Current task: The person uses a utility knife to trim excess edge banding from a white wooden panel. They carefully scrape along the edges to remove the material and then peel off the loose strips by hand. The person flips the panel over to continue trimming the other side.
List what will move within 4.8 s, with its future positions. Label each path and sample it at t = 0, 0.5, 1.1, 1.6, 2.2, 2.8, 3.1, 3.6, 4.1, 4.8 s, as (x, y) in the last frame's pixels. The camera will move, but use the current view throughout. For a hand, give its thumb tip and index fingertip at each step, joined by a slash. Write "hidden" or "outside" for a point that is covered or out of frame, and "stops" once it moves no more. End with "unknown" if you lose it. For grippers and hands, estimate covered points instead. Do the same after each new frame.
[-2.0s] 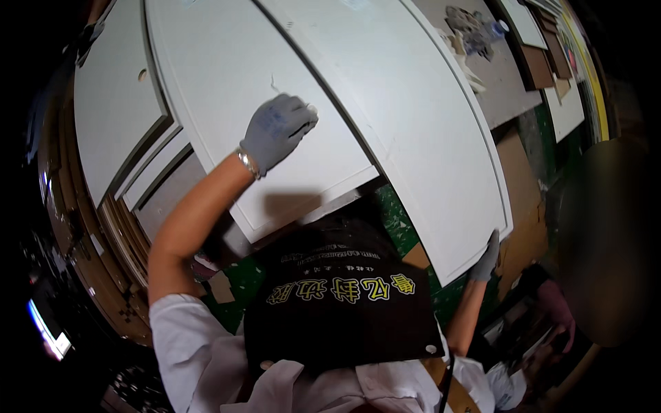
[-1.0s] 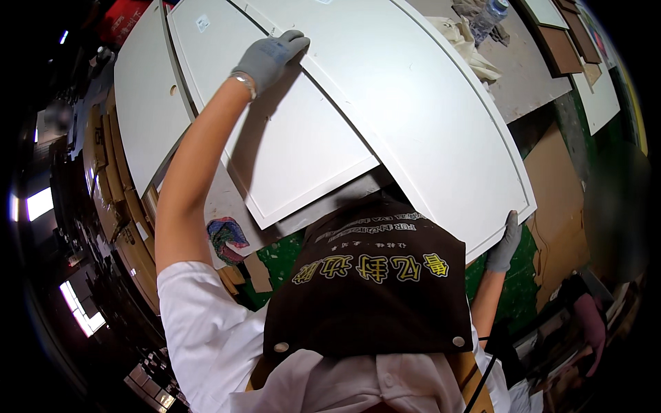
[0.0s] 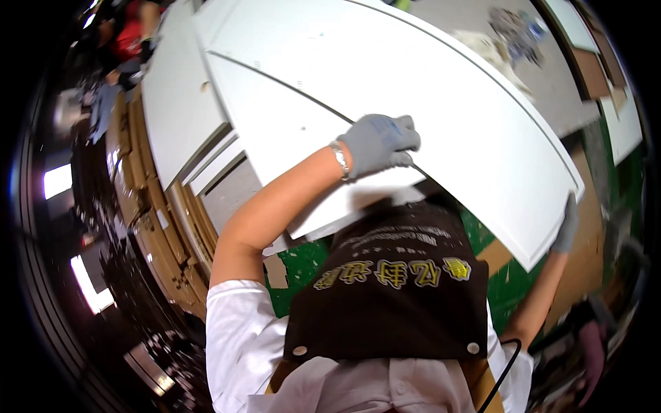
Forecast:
long white wooden panel: (398, 88) (397, 97) (384, 64) (343, 121) (335, 135) (354, 141) (370, 123) (390, 129) (381, 119) (377, 131)
utility knife blade: hidden hidden hidden hidden (538, 27) (493, 160) (570, 143) (564, 106) (547, 118) (535, 107)
bunch of peeled edge strips: hidden (278, 108) (293, 102) (265, 189) (288, 225) (284, 239) (269, 241) (273, 254) (267, 259) (274, 270)
left hand: (416, 162)/(409, 148) (266, 77)/(270, 79) (284, 61)/(286, 84) (237, 156)/(251, 162) (266, 204)/(285, 219) (271, 227)/(272, 221) (266, 242)/(248, 220) (274, 256)/(256, 237) (257, 251)/(249, 237) (260, 255)/(272, 254)
right hand: (571, 195)/(560, 188) (573, 197)/(570, 189) (566, 200)/(570, 199) (556, 134)/(552, 129) (534, 34)/(541, 28) (491, 177)/(497, 162) (568, 154)/(572, 141) (564, 118)/(565, 105) (546, 132)/(547, 116) (537, 124)/(535, 108)

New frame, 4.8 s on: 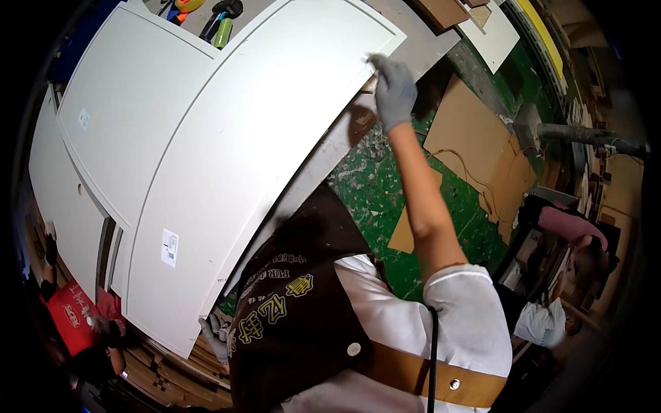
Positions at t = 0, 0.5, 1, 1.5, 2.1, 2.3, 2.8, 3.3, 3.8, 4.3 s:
long white wooden panel: (243, 155) (232, 164) (215, 182) (211, 177) (193, 229) (183, 241) (178, 270) (175, 290) (173, 291) (188, 224)
utility knife blade: (372, 59) (349, 77) (250, 210) (229, 236) (215, 272) (228, 254) (196, 315) (190, 331) (188, 341) (251, 210)
bunch of peeled edge strips: (219, 326) (217, 332) (219, 329) (208, 331) (192, 342) (186, 336) (177, 332) stops
left hand: (199, 320)/(210, 313) (189, 324)/(201, 317) (191, 324)/(206, 317) (206, 332)/(183, 325) (183, 330)/(192, 336) (174, 323)/(182, 329) (167, 319)/(175, 324) (169, 319)/(174, 324) (168, 319)/(174, 323) (164, 315)/(170, 323)
right hand: (381, 73)/(372, 59) (359, 96)/(351, 82) (273, 213)/(255, 203) (251, 242)/(230, 236) (234, 280)/(217, 271) (242, 260)/(224, 252) (211, 321)/(196, 316) (207, 335)/(189, 332) (205, 346)/(191, 344) (264, 222)/(248, 209)

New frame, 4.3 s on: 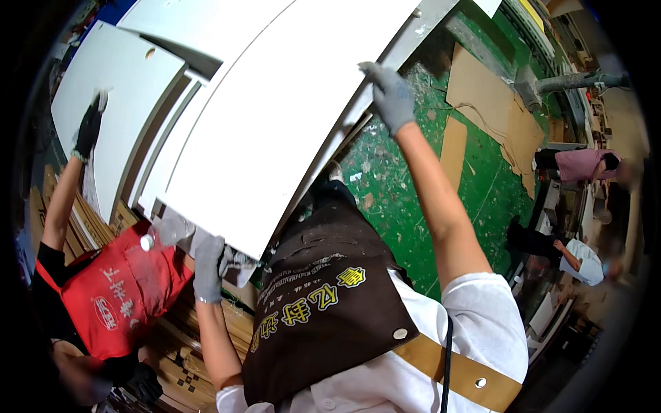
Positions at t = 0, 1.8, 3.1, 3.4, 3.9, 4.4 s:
long white wooden panel: (284, 93) (313, 62) stops
bunch of peeled edge strips: (236, 264) (308, 137) stops
left hand: (216, 236)/(223, 252) (306, 124)/(304, 121) (309, 124)/(306, 120) (311, 121)/(305, 120) (310, 125)/(306, 120) (309, 127)/(307, 118)
right hand: (374, 83)/(362, 67) (391, 68)/(374, 56) (388, 66)/(371, 53) (390, 68)/(372, 56) (391, 69)/(375, 57) (391, 63)/(374, 51)

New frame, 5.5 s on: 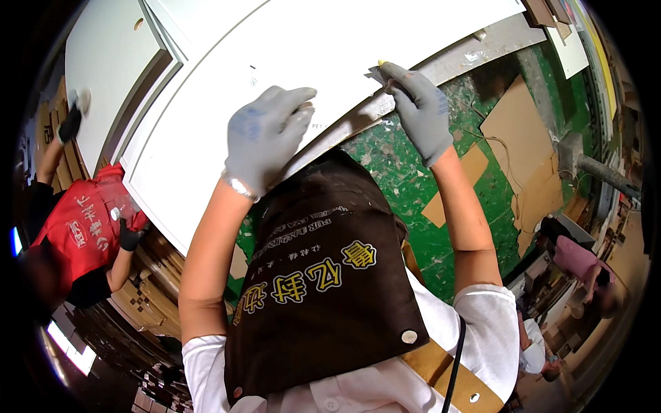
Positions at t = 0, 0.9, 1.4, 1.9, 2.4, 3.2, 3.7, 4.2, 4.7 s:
long white wooden panel: (289, 64) (289, 64) (289, 64) (289, 64) (289, 64) (289, 64) (282, 69) (278, 72) (283, 71)
utility knife blade: (376, 74) (401, 87) (361, 90) (380, 71) (379, 75) (348, 84) (358, 78) (330, 101) (331, 101)
bunch of peeled edge strips: (307, 107) (312, 98) (315, 93) (307, 103) (264, 131) (277, 115) (260, 121) (251, 127) (251, 127)
left hand: (304, 111)/(310, 98) (342, 100)/(337, 97) (324, 90)/(320, 98) (318, 98)/(313, 105) (275, 122)/(273, 127) (292, 112)/(289, 106) (272, 109)/(271, 104) (262, 115)/(263, 110) (265, 115)/(264, 110)
right hand: (395, 89)/(383, 64) (412, 100)/(408, 81) (377, 107)/(369, 88) (397, 83)/(384, 65) (393, 88)/(386, 67) (361, 105)/(346, 83) (372, 92)/(359, 71) (350, 115)/(338, 94) (351, 118)/(342, 96)

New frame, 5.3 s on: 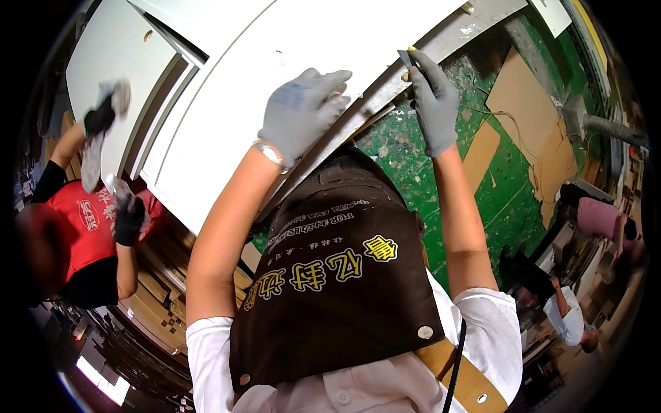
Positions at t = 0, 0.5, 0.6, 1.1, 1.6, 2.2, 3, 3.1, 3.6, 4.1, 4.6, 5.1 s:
long white wooden panel: (299, 54) (299, 54) (299, 54) (299, 54) (269, 88) (275, 88) (275, 77) stops
utility knife blade: (406, 59) (400, 87) (396, 89) (364, 96) (336, 103) (326, 118) (363, 106) (362, 103) (355, 113) (353, 116) (357, 115) (359, 110)
bunch of peeled edge strips: (339, 95) (342, 104) (326, 118) (248, 201) (241, 184) (240, 189) (322, 140) (319, 139) (315, 138) (310, 137) (306, 136) (303, 139)
left hand: (351, 99)/(345, 75) (345, 101)/(334, 100) (331, 118)/(319, 117) (255, 201)/(248, 201) (226, 181)/(235, 178) (229, 152)/(241, 150) (319, 118)/(314, 118) (315, 117)/(311, 119) (320, 141)/(320, 121) (316, 141)/(316, 122) (314, 131)/(310, 122) (316, 120)/(308, 121)
right hand: (414, 70)/(412, 53) (407, 98)/(405, 82) (403, 99)/(401, 83) (377, 106)/(372, 87) (355, 117)/(341, 96) (349, 132)/(332, 111) (373, 114)/(370, 95) (372, 116)/(368, 98) (366, 125)/(362, 107) (365, 128)/(361, 110) (370, 125)/(365, 104) (372, 121)/(367, 103)

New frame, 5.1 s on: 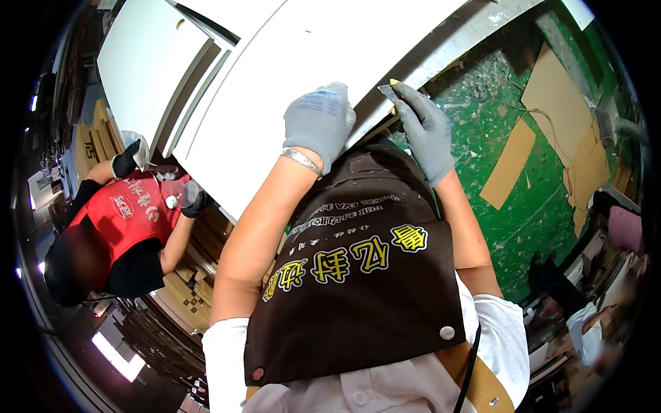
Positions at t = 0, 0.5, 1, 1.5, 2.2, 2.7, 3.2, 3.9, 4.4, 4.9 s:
long white wooden panel: (308, 57) (308, 57) (308, 57) (308, 57) (293, 78) (296, 91) (292, 105) (291, 109) stops
utility knife blade: (387, 93) (385, 90) (385, 90) (381, 107) (351, 117) (372, 107) (371, 109) (392, 106) (365, 128) (384, 134)
bunch of peeled edge strips: (331, 121) (328, 123) (331, 136) (334, 149) (300, 171) hidden hidden hidden (327, 164) (324, 166)
left hand: (345, 103)/(337, 104) (335, 112)/(330, 110) (344, 107)/(336, 108) (336, 120)/(328, 121) (318, 162)/(303, 139) (323, 158)/(318, 142) stops
right hand: (401, 104)/(396, 86) (398, 100)/(393, 80) (398, 100)/(393, 84) (394, 117)/(390, 97) (372, 130)/(353, 111) (373, 101)/(382, 119) (368, 113)/(370, 128) (374, 117)/(376, 126) (375, 114)/(360, 112) (395, 119)/(381, 112)

